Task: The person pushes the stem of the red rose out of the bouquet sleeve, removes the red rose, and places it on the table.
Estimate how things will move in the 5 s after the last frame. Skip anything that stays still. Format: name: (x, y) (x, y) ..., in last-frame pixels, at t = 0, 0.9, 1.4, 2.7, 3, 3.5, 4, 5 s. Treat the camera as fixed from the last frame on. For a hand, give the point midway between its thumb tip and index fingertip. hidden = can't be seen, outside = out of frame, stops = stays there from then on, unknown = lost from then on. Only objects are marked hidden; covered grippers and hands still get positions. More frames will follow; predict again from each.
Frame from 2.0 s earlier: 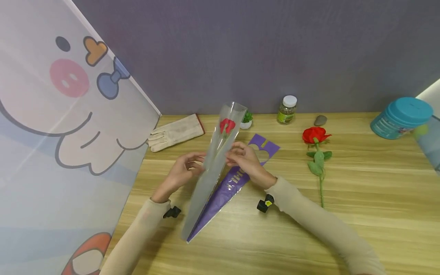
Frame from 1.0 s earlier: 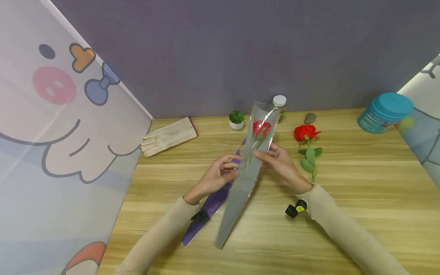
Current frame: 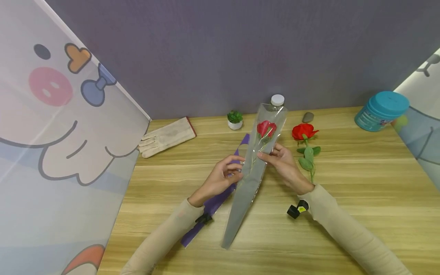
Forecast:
translucent gray bouquet sleeve: (254, 167) (259, 157) (263, 149) (264, 143) (264, 144) (263, 144) (261, 144) (265, 140)
red rose with a bare stem: (258, 150) (263, 144) (266, 138) (269, 134) (269, 133) (269, 129) (267, 128) (272, 124)
left hand: (245, 170) (250, 183) (249, 187) (240, 193) (248, 193) (253, 183) (254, 181) (249, 189)
right hand: (261, 148) (268, 142) (272, 136) (274, 130) (274, 132) (269, 136) (266, 138) (271, 132)

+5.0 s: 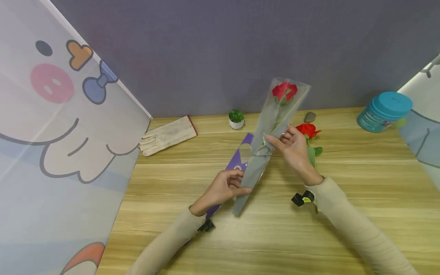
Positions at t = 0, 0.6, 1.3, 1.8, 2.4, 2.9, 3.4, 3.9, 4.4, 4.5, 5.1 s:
translucent gray bouquet sleeve: (267, 139) (268, 139) (272, 137) (275, 137) (276, 135) (275, 136) (274, 136) (271, 138) (270, 138) (271, 138) (276, 134)
red rose with a bare stem: (274, 124) (275, 125) (283, 123) (286, 121) (289, 120) (289, 119) (288, 118) (286, 115) (286, 115) (286, 115) (288, 112)
left hand: (250, 188) (249, 193) (243, 193) (247, 184) (246, 182) (245, 181) (245, 179) (246, 177) (249, 176) (249, 176) (252, 181)
right hand: (273, 132) (274, 131) (284, 126) (287, 125) (289, 124) (286, 125) (284, 128) (281, 132) stops

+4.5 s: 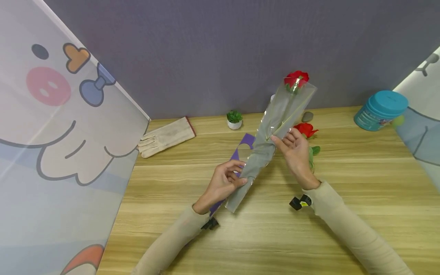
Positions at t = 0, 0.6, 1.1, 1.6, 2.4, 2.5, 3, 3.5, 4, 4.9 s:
translucent gray bouquet sleeve: (268, 137) (273, 133) (273, 134) (275, 133) (278, 129) (278, 129) (279, 129) (276, 132) (270, 137) (272, 139)
red rose with a bare stem: (283, 115) (285, 112) (286, 112) (292, 109) (296, 108) (296, 108) (296, 108) (292, 103) (283, 101) (291, 104)
left hand: (247, 176) (251, 181) (248, 185) (247, 185) (251, 181) (251, 181) (252, 176) (251, 172) (253, 170) (256, 180)
right hand: (278, 132) (279, 131) (280, 130) (285, 126) (287, 126) (287, 126) (287, 126) (281, 131) (275, 136) (279, 137)

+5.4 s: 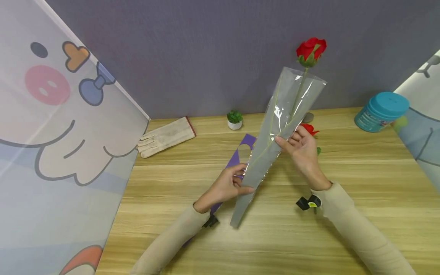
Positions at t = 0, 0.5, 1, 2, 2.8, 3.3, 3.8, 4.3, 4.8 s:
translucent gray bouquet sleeve: (274, 136) (266, 144) (262, 150) (267, 162) (263, 165) (261, 164) (252, 165) (246, 163) (236, 164)
red rose with a bare stem: (296, 99) (284, 108) (281, 115) (292, 136) (289, 135) (300, 129) (324, 118) (366, 100) (392, 106)
left hand: (254, 182) (257, 171) (257, 170) (254, 185) (248, 181) (242, 178) (235, 177) (225, 173) (217, 169)
right hand: (282, 133) (272, 142) (269, 145) (309, 117) (305, 122) (316, 113) (346, 98) (388, 82) (418, 86)

